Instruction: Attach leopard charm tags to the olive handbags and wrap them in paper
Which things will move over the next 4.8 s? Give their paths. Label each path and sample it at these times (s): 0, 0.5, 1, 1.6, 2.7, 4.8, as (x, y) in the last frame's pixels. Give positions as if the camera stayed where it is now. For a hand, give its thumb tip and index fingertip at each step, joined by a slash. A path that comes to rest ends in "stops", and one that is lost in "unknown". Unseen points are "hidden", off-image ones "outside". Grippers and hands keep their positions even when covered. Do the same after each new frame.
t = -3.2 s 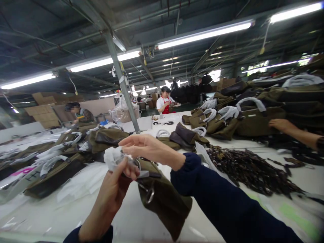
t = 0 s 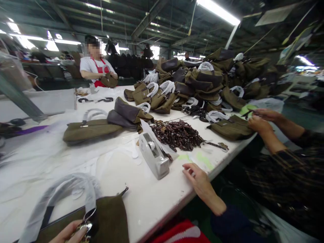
leopard charm with braided strap: hidden hidden hidden outside outside (88, 240)
right hand: (185, 171)/(183, 168) (190, 172)/(191, 175) (187, 193)/(191, 199) (153, 193)/(150, 197) (113, 222)/(111, 223) (84, 222)/(85, 226)

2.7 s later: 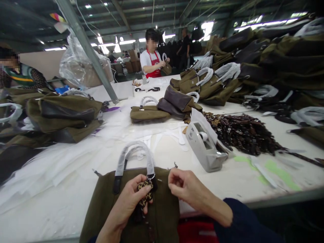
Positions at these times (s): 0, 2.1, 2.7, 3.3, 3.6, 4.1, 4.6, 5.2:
leopard charm with braided strap: (145, 192) (158, 189) (149, 186) (151, 185) (151, 183) (153, 184) (151, 180) (151, 188)
right hand: (173, 187)/(173, 187) (155, 177)/(155, 180) (160, 181)/(162, 184) (156, 177)/(156, 180) (157, 175)/(154, 177) (162, 176)/(154, 176) (160, 174)/(152, 176) (156, 181)/(153, 183)

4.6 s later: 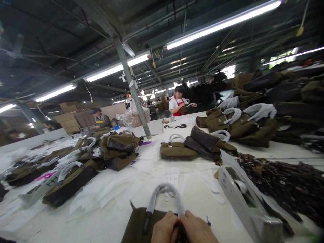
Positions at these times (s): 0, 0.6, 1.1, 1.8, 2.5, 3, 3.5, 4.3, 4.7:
leopard charm with braided strap: (179, 231) (180, 236) (180, 239) (181, 228) (186, 214) (188, 213) (191, 212) (187, 213) (187, 213)
left hand: (177, 229)/(183, 230) (171, 226)/(174, 233) (179, 222)/(179, 225) (179, 217)/(182, 214) unknown
right hand: (189, 226)/(180, 226) (184, 230)/(181, 232) (182, 228)/(179, 230) (185, 220)/(181, 218) (191, 227)/(189, 216) unknown

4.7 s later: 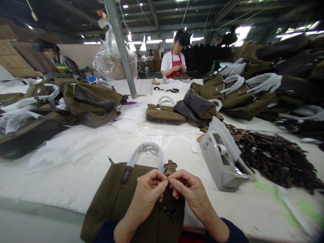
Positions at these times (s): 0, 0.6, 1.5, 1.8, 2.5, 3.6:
leopard charm with braided strap: (170, 171) (171, 172) (177, 181) (178, 181) (168, 198) (160, 198)
left hand: (170, 180)/(166, 184) (166, 185)/(160, 174) (184, 190)/(173, 183) (188, 195)/(171, 171) (162, 192)/(158, 200) (162, 204)/(159, 208)
right hand: (170, 180)/(169, 182) (177, 168)/(175, 158) (180, 173)/(180, 176) (182, 174)/(182, 177) (170, 199)/(170, 195) (166, 193)/(169, 205)

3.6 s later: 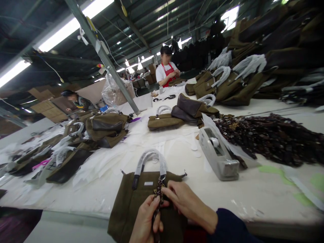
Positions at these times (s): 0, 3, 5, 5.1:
leopard charm with braided strap: (160, 192) (157, 186) (159, 187) (158, 183)
white wrapping paper sheet: hidden (171, 211) hidden (157, 218)
left hand: (160, 195)/(162, 200) (153, 186)/(158, 197) (157, 187)/(161, 201) (156, 187)/(161, 198)
right hand: (163, 187)/(168, 197) (177, 209)/(167, 199) unknown

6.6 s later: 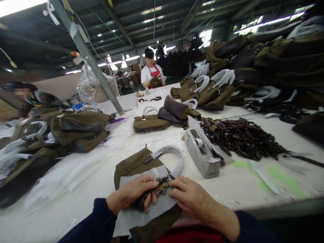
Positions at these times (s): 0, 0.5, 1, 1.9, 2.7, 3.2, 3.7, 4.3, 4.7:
leopard charm with braided strap: (161, 187) (161, 190) (160, 185) (157, 180) (163, 186) (165, 187) (165, 187) (162, 184) hidden
white wrapping paper sheet: (144, 201) (144, 201) (142, 196) (146, 184) (147, 184) stops
left hand: (160, 183)/(158, 196) (161, 185)/(155, 199) (158, 184)/(156, 188) (155, 184)/(158, 179) (162, 182)/(165, 179) (163, 186)/(166, 187) (160, 186)/(167, 183) (163, 201)/(169, 188) (161, 184)/(159, 193)
right hand: (174, 201)/(171, 197) (172, 194)/(165, 190) (169, 186)/(168, 188) (169, 179)/(170, 181) (172, 193)/(171, 193) (175, 191)/(172, 191) (172, 190)/(169, 192) (170, 182)/(171, 186) (170, 181)/(173, 183)

